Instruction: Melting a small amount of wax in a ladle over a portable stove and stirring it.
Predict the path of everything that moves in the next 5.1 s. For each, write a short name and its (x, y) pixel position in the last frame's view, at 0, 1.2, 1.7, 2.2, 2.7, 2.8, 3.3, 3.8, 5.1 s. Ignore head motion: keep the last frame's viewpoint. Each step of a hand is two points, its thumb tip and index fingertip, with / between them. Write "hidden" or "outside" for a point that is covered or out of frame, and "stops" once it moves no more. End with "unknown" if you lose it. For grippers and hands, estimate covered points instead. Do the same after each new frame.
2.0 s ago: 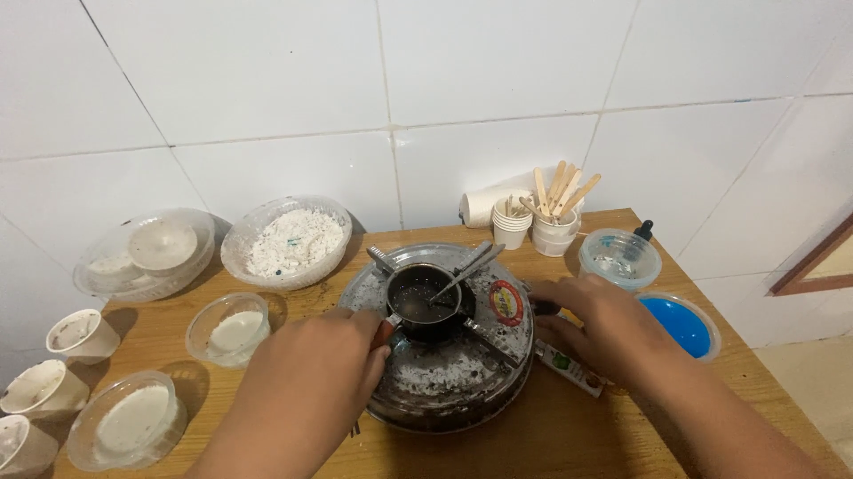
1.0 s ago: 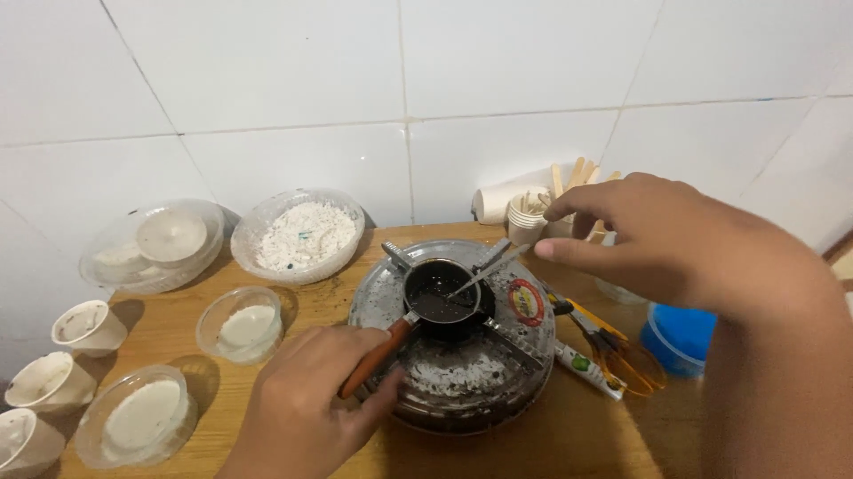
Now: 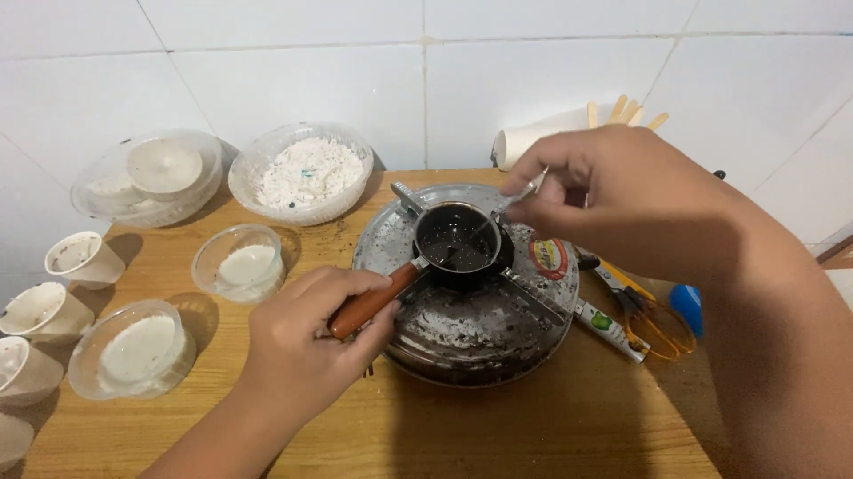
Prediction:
thin metal stirring spoon: (496, 216) (497, 245) (497, 215) (478, 213) (474, 221) (477, 212) (474, 227) (484, 249) (488, 249)
right hand: (513, 211)/(508, 218) (514, 237)/(534, 259) (523, 207)/(557, 238) (505, 212)/(509, 218) (497, 216)/(512, 222) (510, 204)/(519, 211) (490, 223)/(510, 233) (498, 243)/(525, 255) (509, 247)/(508, 243)

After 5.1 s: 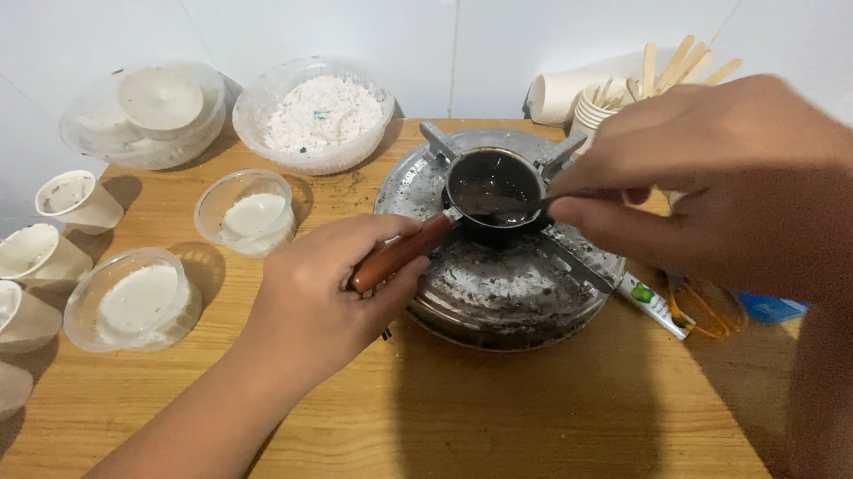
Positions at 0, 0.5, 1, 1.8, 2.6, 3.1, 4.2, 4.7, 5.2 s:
small black ladle with wooden handle: (489, 194) (490, 193) (489, 193) (491, 193) (503, 175) (511, 167) (469, 131) (454, 109) (322, 165)
thin metal stirring spoon: (532, 206) (558, 202) (552, 176) (557, 200) (533, 164) (567, 138) (522, 123) (539, 108) (400, 157)
round metal portable stove: (500, 239) (500, 239) (500, 239) (500, 239) (512, 222) (518, 213) (482, 203) stops
left hand: (420, 263)/(417, 231) (417, 261)/(420, 231) (418, 263)/(418, 233) (418, 260)/(418, 233) (429, 239)/(426, 210) (429, 220)/(424, 222) (396, 187)/(384, 171) (366, 168)/(357, 149) (247, 250)/(245, 206)
right hand: (560, 203)/(557, 199) (590, 193)/(597, 209) (598, 171)/(597, 180) (586, 190)/(614, 221) (579, 157)/(626, 195) (614, 137)/(650, 188) (569, 118)/(578, 160) (602, 65)/(607, 167) (553, 243)/(590, 201)

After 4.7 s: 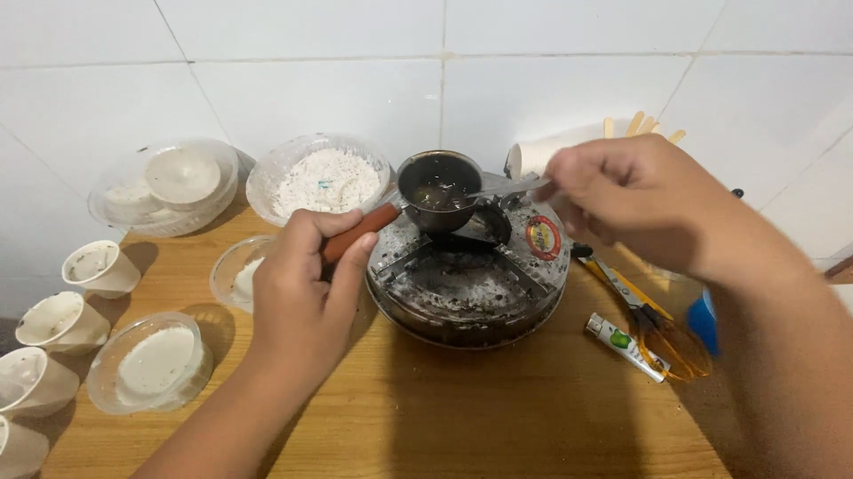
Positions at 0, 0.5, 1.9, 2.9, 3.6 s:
small black ladle with wooden handle: (437, 190) (326, 240) (330, 270) (341, 274) (341, 274)
thin metal stirring spoon: (507, 189) (392, 231) (392, 231) hidden hidden
left hand: (364, 242)/(356, 225) (261, 317)/(260, 279) (305, 357)/(283, 303) (329, 264)/(293, 216) (468, 278)/(461, 254)
right hand: (550, 164)/(566, 236) (527, 300)/(559, 260) (550, 252)/(655, 270) (642, 179)/(629, 178) (664, 178)/(654, 195)

